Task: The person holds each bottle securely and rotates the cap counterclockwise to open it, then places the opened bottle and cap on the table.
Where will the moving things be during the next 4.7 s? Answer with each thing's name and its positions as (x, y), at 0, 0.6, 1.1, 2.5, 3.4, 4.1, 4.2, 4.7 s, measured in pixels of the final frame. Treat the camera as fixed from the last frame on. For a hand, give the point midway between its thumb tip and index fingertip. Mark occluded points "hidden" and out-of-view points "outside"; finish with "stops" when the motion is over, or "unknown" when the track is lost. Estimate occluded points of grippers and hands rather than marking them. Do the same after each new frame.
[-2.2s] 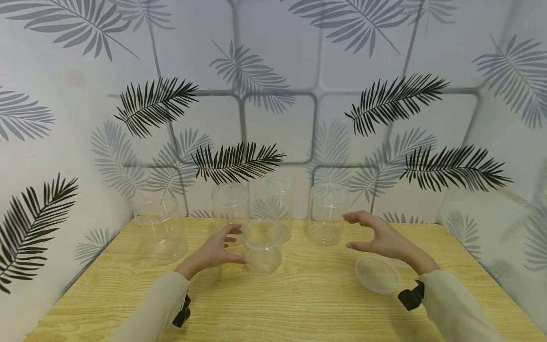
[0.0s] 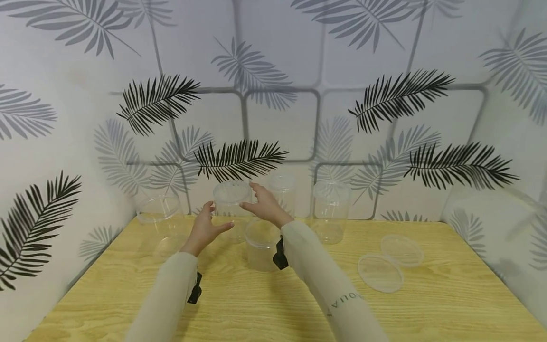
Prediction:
wide clear plastic jar: (233, 217) (233, 216) (232, 215) (226, 210) (287, 226) (310, 240) (311, 242) (312, 249)
wide clear plastic lid: (232, 193) (232, 193) (229, 190) (224, 177) (290, 187) (314, 203) (315, 205) (316, 213)
left hand: (228, 208) (230, 208) (228, 206) (226, 199) (284, 208) (308, 222) (309, 223) (309, 228)
right hand: (249, 191) (246, 191) (245, 188) (245, 177) (297, 185) (319, 200) (320, 202) (321, 209)

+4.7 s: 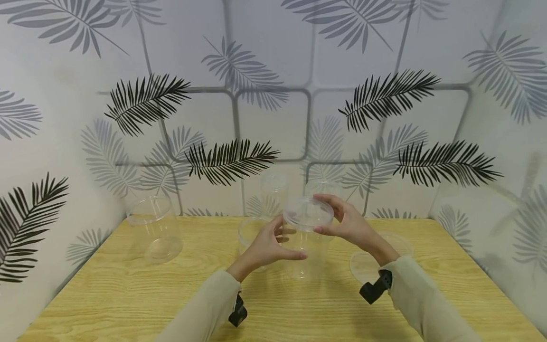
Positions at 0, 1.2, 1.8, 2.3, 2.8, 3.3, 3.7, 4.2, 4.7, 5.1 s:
wide clear plastic jar: (304, 248) (313, 253) (314, 255) (313, 249) stops
wide clear plastic lid: (308, 212) (316, 215) (318, 215) (316, 210) (317, 214) (316, 212) stops
right hand: (313, 208) (320, 210) (324, 208) (324, 207) (323, 208) (327, 206) (324, 208) stops

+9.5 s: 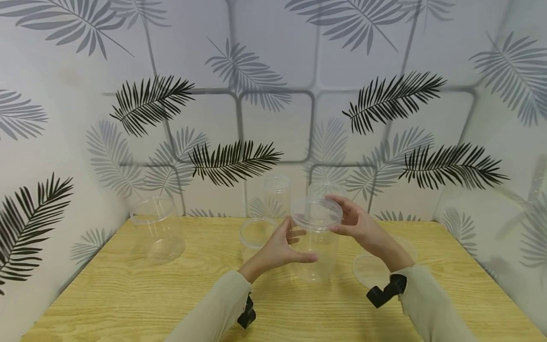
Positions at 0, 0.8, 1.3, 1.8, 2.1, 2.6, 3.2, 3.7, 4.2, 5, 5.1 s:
wide clear plastic jar: (314, 252) (311, 251) (311, 250) (312, 252) (312, 250) (312, 250) (313, 251) (310, 243) (295, 217) (260, 184) (255, 182)
wide clear plastic lid: (317, 213) (316, 211) (314, 210) (317, 212) (315, 210) (316, 210) (318, 207) (344, 186) (360, 188) (340, 228) (335, 231)
left hand: (310, 230) (309, 228) (308, 228) (309, 230) (308, 228) (309, 228) (309, 231) (305, 227) (295, 206) (260, 180) (254, 178)
right hand: (324, 208) (327, 207) (323, 207) (325, 205) (327, 204) (322, 207) (324, 200) (346, 184) (361, 185) (336, 217) (333, 220)

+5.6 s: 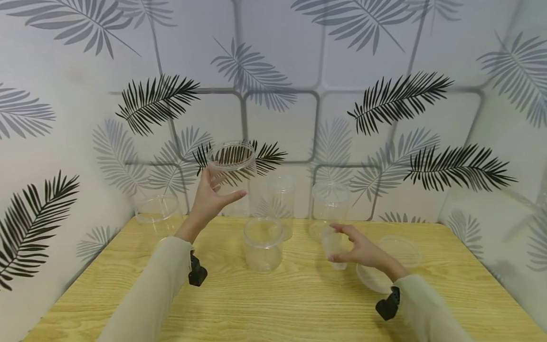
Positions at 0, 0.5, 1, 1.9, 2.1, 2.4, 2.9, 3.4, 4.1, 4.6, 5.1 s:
wide clear plastic jar: (234, 181) (227, 193) (225, 213) (224, 220) stops
wide clear plastic lid: (334, 248) (334, 256) (333, 263) stops
left hand: (236, 177) (229, 188) (226, 203) (226, 212) (225, 212) (223, 210) (221, 201) (230, 189) (264, 192) (269, 194) (275, 196)
right hand: (326, 234) (323, 244) (322, 251) unknown

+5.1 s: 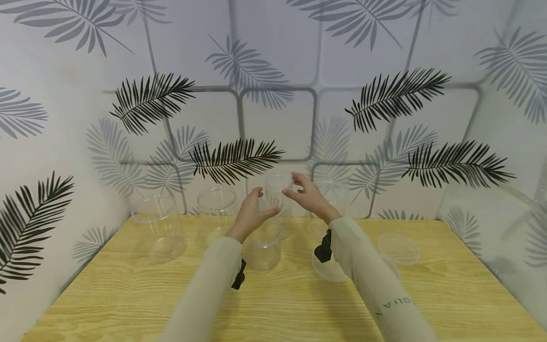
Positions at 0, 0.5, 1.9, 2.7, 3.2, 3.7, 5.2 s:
narrow clear plastic jar: (278, 208) (277, 208) (299, 218) (312, 240) (315, 245) (316, 251) (312, 247)
small clear plastic lid: (278, 180) (278, 180) (301, 182) (316, 202) (319, 208) (321, 212) (316, 209)
left hand: (273, 195) (275, 194) (297, 197) (312, 216) (314, 220) (315, 226) (310, 222)
right hand: (288, 180) (286, 180) (308, 180) (317, 198) (320, 204) stops

